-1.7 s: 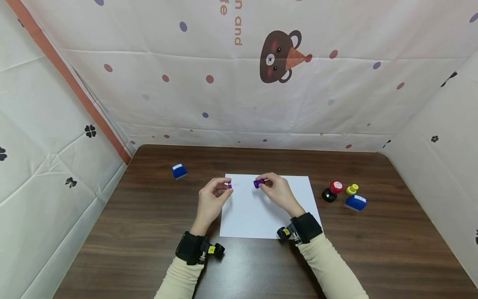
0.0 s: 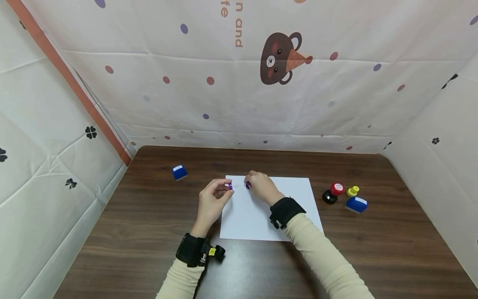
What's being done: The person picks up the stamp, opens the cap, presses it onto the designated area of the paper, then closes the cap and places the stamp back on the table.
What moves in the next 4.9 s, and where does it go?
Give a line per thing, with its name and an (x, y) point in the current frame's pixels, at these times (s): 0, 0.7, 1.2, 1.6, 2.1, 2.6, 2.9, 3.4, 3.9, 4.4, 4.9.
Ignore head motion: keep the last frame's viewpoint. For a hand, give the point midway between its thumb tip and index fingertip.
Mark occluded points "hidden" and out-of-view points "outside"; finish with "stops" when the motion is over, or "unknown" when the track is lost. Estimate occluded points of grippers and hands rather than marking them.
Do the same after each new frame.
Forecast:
small purple stamp: (248, 184) (248, 184) (247, 184) (247, 185) (247, 185) (248, 185) (249, 184) (250, 182) (257, 178) (262, 186) (260, 194)
purple stamp cap: (231, 187) (231, 186) (234, 187) (235, 187) (236, 187) (237, 188) (234, 189) (233, 187) (234, 187) (244, 192) (252, 194)
left hand: (232, 188) (234, 187) (236, 188) (237, 189) (238, 189) (239, 189) (236, 189) (236, 188) (237, 189) (247, 193) (255, 195)
right hand: (249, 184) (248, 184) (249, 184) (248, 184) (249, 184) (249, 185) (249, 185) (250, 183) (258, 179) (263, 187) (261, 194)

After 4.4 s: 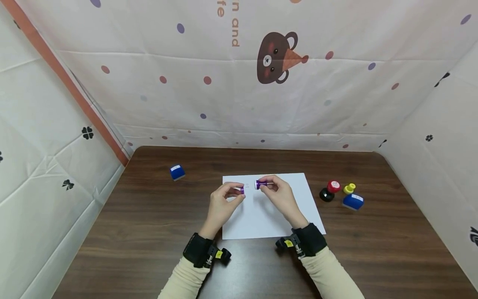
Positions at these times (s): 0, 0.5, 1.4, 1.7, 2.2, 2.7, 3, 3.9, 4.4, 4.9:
small purple stamp: (260, 184) (258, 192) (258, 195) (258, 195) (258, 196) (257, 197) (254, 196) (217, 181) (203, 173) (201, 173)
purple stamp cap: (242, 190) (250, 192) (253, 196) (252, 196) (253, 197) (252, 199) (251, 199) (216, 183) (204, 175) (202, 175)
left hand: (245, 192) (253, 194) (255, 197) (255, 196) (257, 197) (258, 197) (255, 197) (219, 182) (206, 174) (203, 174)
right hand: (261, 185) (259, 193) (258, 196) (258, 196) (259, 196) (258, 196) (259, 195) (276, 197) (283, 200) (285, 201)

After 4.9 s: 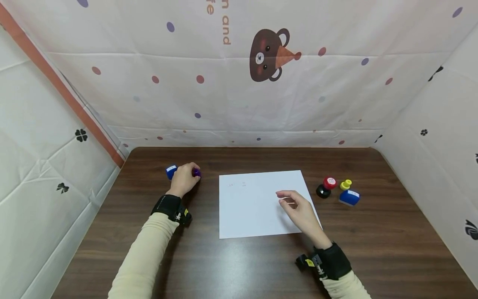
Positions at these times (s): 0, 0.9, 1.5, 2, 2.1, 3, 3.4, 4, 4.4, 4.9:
red-handled black round stamp: (326, 187) (326, 187) (326, 187) (325, 187) (325, 187) (322, 187) (323, 187) (321, 182) (312, 177) (294, 177)
black round stamp cap: (323, 194) (323, 194) hidden hidden hidden (320, 193) (321, 194) (315, 186) (303, 179) (282, 177)
left hand: (199, 173) (199, 171) (210, 180) (220, 188) (222, 189) (231, 198) (233, 201) (236, 201) (240, 198) (245, 195)
right hand: (281, 199) (289, 201) (308, 192) (319, 184) (320, 183) (327, 183) (328, 184) (327, 180) (318, 178) (303, 178)

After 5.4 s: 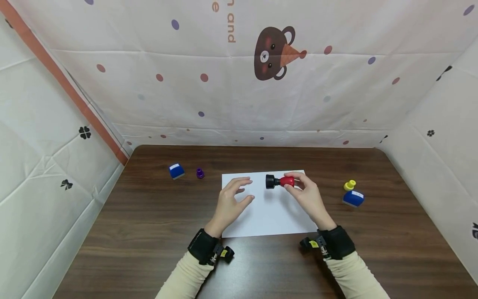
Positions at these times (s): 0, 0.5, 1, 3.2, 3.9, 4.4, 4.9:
red-handled black round stamp: (280, 181) (267, 186) (263, 190) hidden (296, 182) (289, 179) (283, 176)
black round stamp cap: (267, 182) (254, 187) (250, 191) (210, 184) (208, 182) (208, 184) (209, 186)
left hand: (254, 190) (257, 188) (257, 192) (219, 186) (211, 182) (212, 185) (213, 187)
right hand: (287, 182) (273, 186) (268, 188) unknown

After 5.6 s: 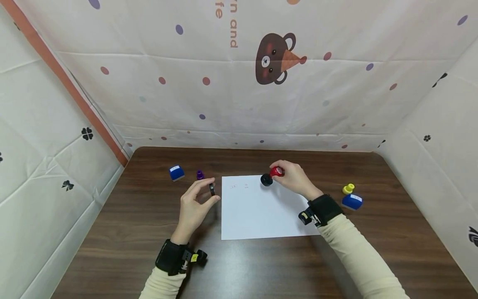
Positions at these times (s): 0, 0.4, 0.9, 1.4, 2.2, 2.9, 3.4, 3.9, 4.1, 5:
red-handled black round stamp: (272, 175) (267, 179) (264, 179) stops
right hand: (274, 174) (268, 176) (263, 177) stops

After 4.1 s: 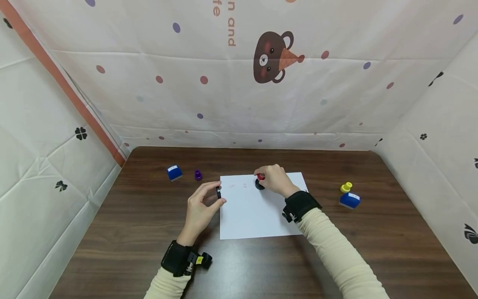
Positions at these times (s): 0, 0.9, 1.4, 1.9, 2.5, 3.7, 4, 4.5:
red-handled black round stamp: (260, 180) (260, 180) (260, 180) (260, 180) (260, 180) (273, 176) (268, 183) (259, 192)
black round stamp cap: (219, 193) (217, 192) (219, 193) (218, 192) (217, 192) (232, 193) (237, 194) (242, 195)
left hand: (223, 193) (222, 192) (224, 193) (223, 192) (222, 192) (237, 194) (243, 195) (248, 196)
right hand: (259, 178) (259, 178) (258, 179) (259, 178) (259, 177) (279, 176) (274, 182) (265, 190)

